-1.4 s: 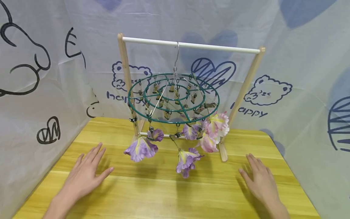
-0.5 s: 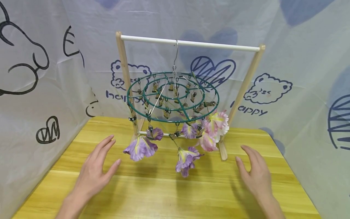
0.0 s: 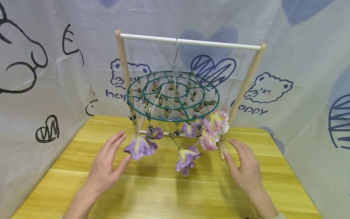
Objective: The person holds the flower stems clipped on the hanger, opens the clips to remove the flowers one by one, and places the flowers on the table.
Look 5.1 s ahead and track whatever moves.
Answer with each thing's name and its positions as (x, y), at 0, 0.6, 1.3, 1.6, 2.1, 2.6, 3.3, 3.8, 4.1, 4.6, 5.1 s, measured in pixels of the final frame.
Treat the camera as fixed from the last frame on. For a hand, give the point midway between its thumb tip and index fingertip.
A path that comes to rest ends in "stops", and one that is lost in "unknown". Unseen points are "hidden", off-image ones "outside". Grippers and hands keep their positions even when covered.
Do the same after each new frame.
purple artificial flower: (186, 159) (186, 159) (186, 159) (186, 159) (181, 162) (178, 164) (188, 166) (189, 168) (189, 167) (189, 168) (189, 170)
left hand: (130, 143) (143, 140) (162, 138) (168, 135) (175, 132) stops
right hand: (223, 145) (207, 143) (192, 143) (185, 142) (176, 140) (173, 142) (177, 145) (178, 146) (179, 146) (178, 147) (178, 149)

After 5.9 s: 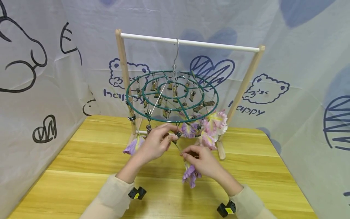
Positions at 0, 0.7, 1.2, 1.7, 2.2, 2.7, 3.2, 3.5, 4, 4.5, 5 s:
purple artificial flower: (191, 175) (195, 179) (201, 185) (210, 192) (216, 196) (225, 199) (229, 198) (228, 197) (226, 196) (224, 195) (217, 194)
right hand: (181, 153) (185, 157) (190, 161) (197, 169) (204, 173) (213, 175) (219, 175) (221, 176) (223, 178) (223, 179) (220, 177)

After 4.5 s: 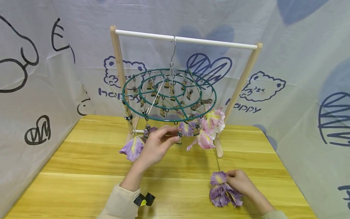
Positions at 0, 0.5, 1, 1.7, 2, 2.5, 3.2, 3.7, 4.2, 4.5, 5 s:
purple artificial flower: (223, 193) (216, 192) stops
pink artificial flower: (205, 140) (205, 140) (205, 140) (205, 140) (205, 140) (205, 140) (205, 140) (203, 143) (204, 144) (205, 145) (206, 148)
left hand: (178, 134) (178, 133) (177, 133) (178, 131) (173, 126) (176, 119) (184, 115) (186, 115) (189, 116) stops
right hand: (221, 177) (219, 174) (222, 164) (221, 144) (219, 137) (210, 127) (198, 122) (195, 124) (193, 126) (195, 129) (195, 131)

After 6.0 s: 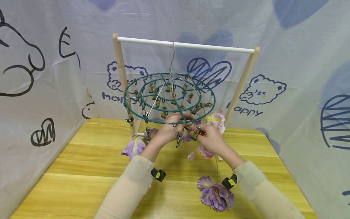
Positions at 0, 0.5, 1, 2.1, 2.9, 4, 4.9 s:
pink artificial flower: (205, 151) (206, 152) (207, 153) (209, 165) (208, 179) (201, 185) (194, 188)
right hand: (194, 135) (195, 135) (196, 136) (196, 144) (196, 152) (189, 160) (192, 164)

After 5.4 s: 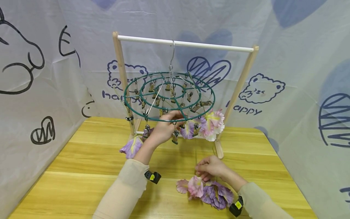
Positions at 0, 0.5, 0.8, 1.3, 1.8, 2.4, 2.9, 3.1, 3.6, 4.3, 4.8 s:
pink artificial flower: (194, 187) (195, 187) (193, 188) (182, 189) stops
left hand: (183, 118) (184, 118) (184, 119) (184, 119) (185, 119) (186, 120) (181, 118) (177, 116) (171, 111) stops
right hand: (193, 165) (193, 166) (193, 167) (194, 165) (197, 155) (205, 134) (202, 119) (199, 116) (191, 112) (183, 106) (181, 106)

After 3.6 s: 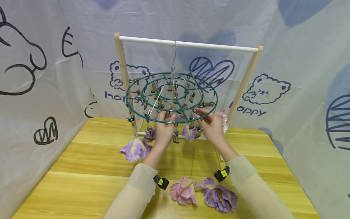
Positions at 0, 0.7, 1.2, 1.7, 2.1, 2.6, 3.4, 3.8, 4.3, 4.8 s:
purple and yellow artificial flower: (190, 132) (189, 132) (192, 135) (192, 137) (191, 137) (190, 137) (189, 138) (188, 138) (187, 139) (186, 142)
right hand: (194, 113) (185, 107) (183, 107) stops

